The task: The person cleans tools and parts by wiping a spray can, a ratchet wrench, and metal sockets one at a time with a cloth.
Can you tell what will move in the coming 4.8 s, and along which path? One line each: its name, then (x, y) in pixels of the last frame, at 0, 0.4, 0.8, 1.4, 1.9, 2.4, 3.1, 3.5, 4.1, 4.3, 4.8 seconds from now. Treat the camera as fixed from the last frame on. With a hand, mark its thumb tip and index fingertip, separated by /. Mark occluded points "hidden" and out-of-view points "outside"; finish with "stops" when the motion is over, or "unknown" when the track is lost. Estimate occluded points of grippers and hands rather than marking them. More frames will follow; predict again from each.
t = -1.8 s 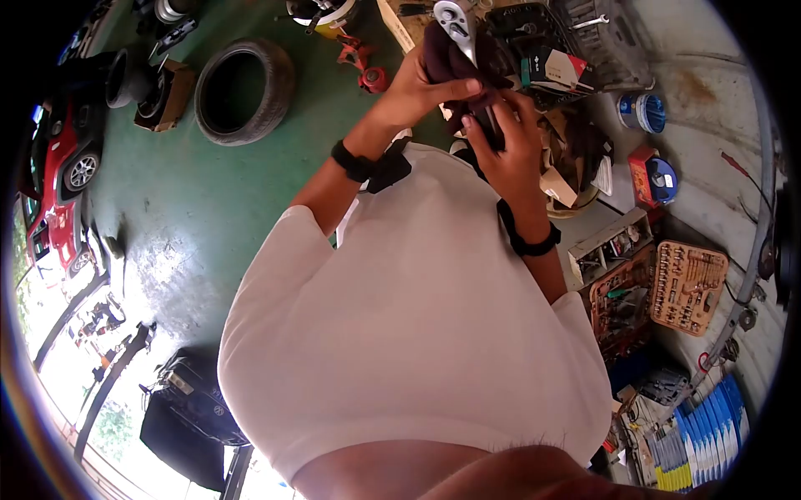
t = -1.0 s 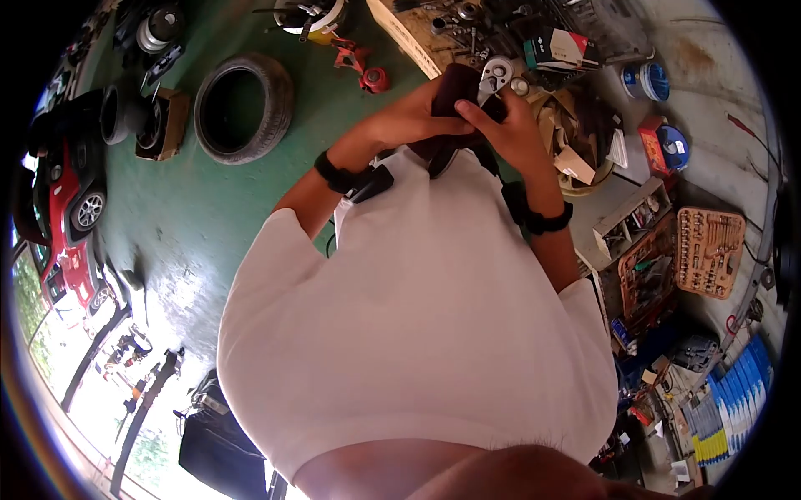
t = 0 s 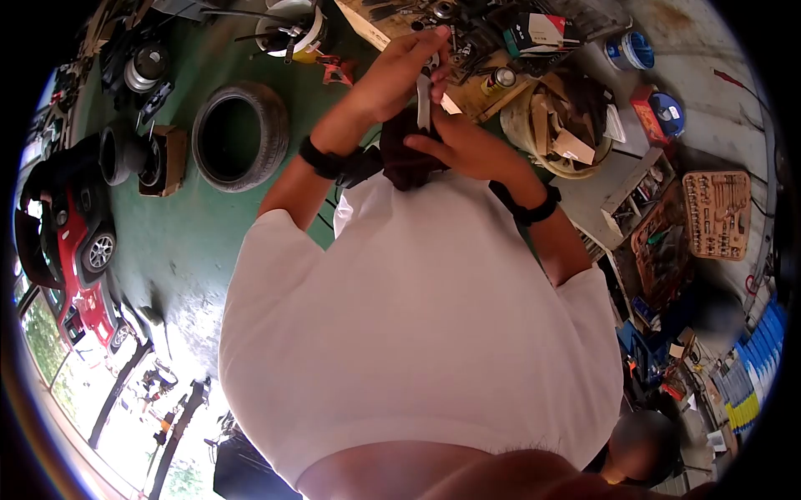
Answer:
dark maroon cloth: (407, 150) (443, 104) (457, 105) (462, 131) (470, 129) (446, 114) (474, 138) (519, 101) (495, 131) (487, 120) (492, 136)
chrome ratchet wrench: (424, 100) (417, 96) (417, 86) (427, 92) (443, 103) (412, 92) (447, 133) (440, 59) (422, 72) (428, 68) (401, 48)
left hand: (451, 37)/(450, 60) (401, 11)/(408, 38) (383, 12)/(394, 30) (387, 25)/(398, 41) (418, 29)/(422, 59) (386, 32)/(395, 67) (399, 143)/(381, 148) (361, 5)/(383, 23) (341, 19)/(348, 44) (329, 21)/(348, 39) outside/(324, 22)
right hand: (413, 145)/(421, 111) (427, 109)/(449, 76) (451, 109)/(454, 89) (454, 152)/(455, 115) (453, 141)/(467, 98) (429, 126)/(431, 87) (479, 135)/(465, 105) (495, 98)/(535, 70) (486, 122)/(495, 97) (515, 102)/(510, 82) (486, 136)/(500, 106)

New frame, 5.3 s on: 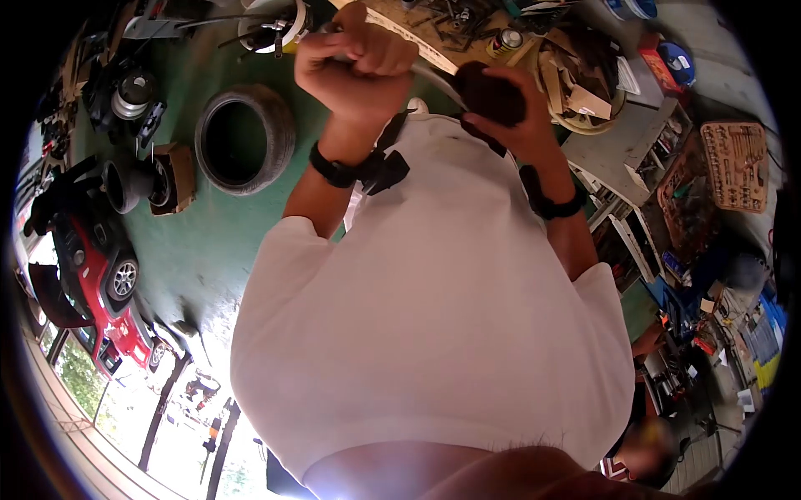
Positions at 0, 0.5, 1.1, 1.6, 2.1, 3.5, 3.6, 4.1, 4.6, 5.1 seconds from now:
dark maroon cloth: (489, 96) (509, 101) (475, 127) (482, 135) (545, 152) hidden hidden (424, 20) (347, 35) (314, 56)
chrome ratchet wrench: (423, 70) (374, 102) (418, 115) (428, 112) (563, 129) hidden hidden hidden hidden hidden
left hand: (335, 35)/(349, 51) (235, 155)/(262, 138) (354, 132)/(360, 124) (397, 126)/(400, 121) (519, 78)/(519, 85) (562, 63)/(559, 61) (571, 74)/(565, 59) (435, 29)/(428, 16) (351, 46)/(344, 35) (319, 64)/(315, 56)
right hand: (469, 120)/(486, 77) (485, 128)/(514, 74) (447, 161)/(454, 99) (468, 149)/(477, 101) (526, 177)/(528, 129) (702, 161)/(708, 169) (703, 148)/(712, 154) (454, 30)/(456, 25) (408, 6)/outside (406, 13)/outside

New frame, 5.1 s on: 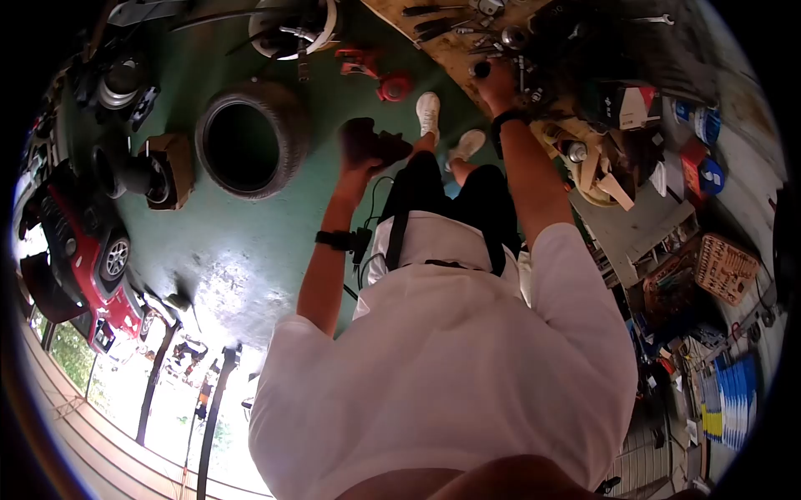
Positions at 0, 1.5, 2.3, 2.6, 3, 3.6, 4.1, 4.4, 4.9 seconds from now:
dark maroon cloth: (369, 142) (416, 147) (589, 201) (570, 199) (569, 237) (560, 212) (557, 241) (571, 230) (531, 288)
metal socket on extension bar: hidden hidden (632, 195) (617, 177) (648, 222) (619, 214) (566, 216) (585, 214) (562, 293)
left hand: (377, 161)/(368, 136) (431, 165)/(423, 132) (594, 233)/(627, 176) (573, 216)/(591, 193) (591, 246)/(600, 208) (568, 241)/(570, 200) (571, 266)/(598, 204) (577, 259)/(587, 189) (524, 296)/(569, 275)
right hand: (473, 75)/(488, 58) (516, 55)/(511, 40) (616, 212)/(631, 178) (636, 248)/(670, 217) (590, 278)/(684, 259) (560, 283)/(667, 271) (551, 286)/(584, 257) (567, 282)/(586, 258) (573, 307)/(573, 293)

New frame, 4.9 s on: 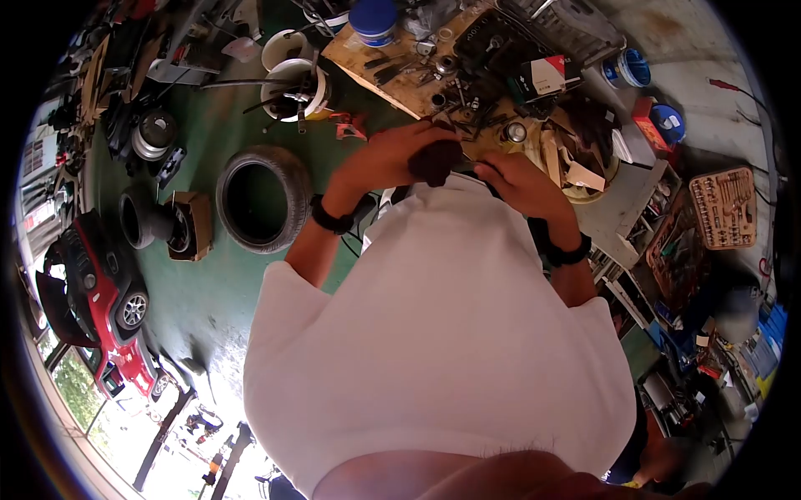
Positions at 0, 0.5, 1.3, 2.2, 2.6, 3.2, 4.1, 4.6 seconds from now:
dark maroon cloth: (434, 161) (456, 153) (536, 164) (496, 101) (463, 74) (494, 118) (487, 103) (485, 92)
metal socket on extension bar: (466, 161) (490, 168) (551, 178) (552, 191) (552, 195) (505, 142) (462, 161) (471, 152)
left hand: (436, 177)/(457, 137) (472, 168)/(479, 131) (529, 181)/(561, 158) (492, 121)/(498, 96) (479, 69)/(481, 69) (475, 129)/(503, 121) (494, 107)/(514, 112) (482, 95)/(512, 86)
right hand: (480, 167)/(484, 167) (517, 180)/(512, 184) (555, 183)/(553, 180) (501, 183)/(500, 181) (536, 205)/(537, 203) (474, 160)/(489, 148) (471, 143)/(460, 156) (468, 136)/(473, 143)

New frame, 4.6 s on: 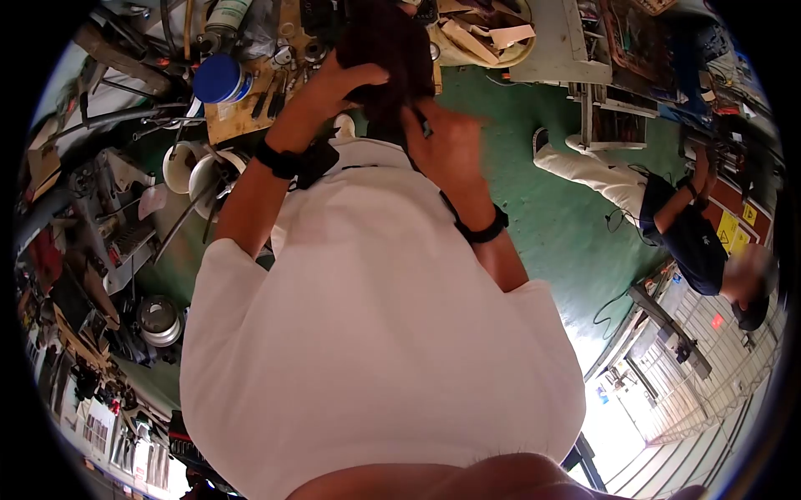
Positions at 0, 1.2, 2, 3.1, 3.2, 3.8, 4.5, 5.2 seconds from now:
dark maroon cloth: (386, 60) (305, 62) (336, 134) (317, 120) (320, 118) (296, 141) (317, 167) (352, 103)
metal socket on extension bar: (422, 121) (494, 90) (366, 127) (316, 86) stops
left hand: (388, 69)/(402, 30) (307, 67)/(311, 5) (353, 142)/(353, 130) (323, 99)/(312, 103) (322, 98)/(312, 101) (287, 110)/(279, 117) (310, 138)/(307, 138) (365, 114)/(360, 89)
right hand: (408, 112)/(417, 114) (494, 114)/(476, 116) (382, 119)/(385, 124) (452, 178)/(448, 181) (452, 171)/(449, 175) (447, 87)/(451, 80) (426, 73)/(441, 45) (425, 65)/(437, 45)

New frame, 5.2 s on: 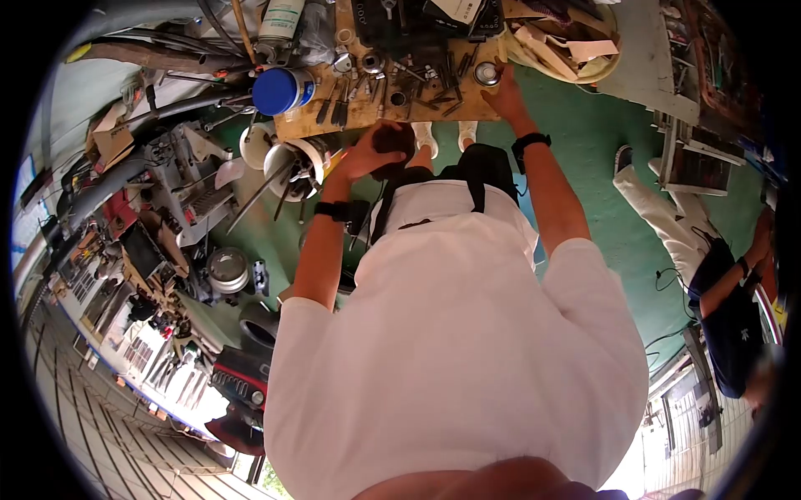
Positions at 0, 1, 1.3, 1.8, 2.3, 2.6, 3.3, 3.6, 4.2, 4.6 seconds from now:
dark maroon cloth: (392, 146) (414, 111) (377, 104) (336, 153) (351, 167) (357, 184) (347, 204) (333, 160) (339, 152) (328, 161)
jointed socket on thin extension bar: (409, 71) (409, 71) (409, 71) (409, 71) (409, 71) (409, 71) (408, 70) (396, 79) (340, 130) (316, 159)
yellow spray can with silver top: (487, 74) (497, 87) (494, 82) stops
left hand: (404, 159)/(401, 130) (429, 122)/(426, 92) (376, 103)/(355, 68) (338, 149)/(317, 134) (316, 165)/(324, 161) (332, 188)/(340, 181) (310, 207)/(330, 193) (321, 166)/(314, 151) (355, 147)/(350, 109) (308, 154)/(318, 124)
right hand: (483, 89)/(496, 69) (484, 103)/(510, 65) (482, 91)/(497, 68) (480, 93)/(497, 69) (464, 124)/(470, 118) (413, 94)/(415, 90) (416, 81)/(419, 74) (408, 98)/(408, 93) (365, 161)/(363, 137) (356, 163)/(362, 120)

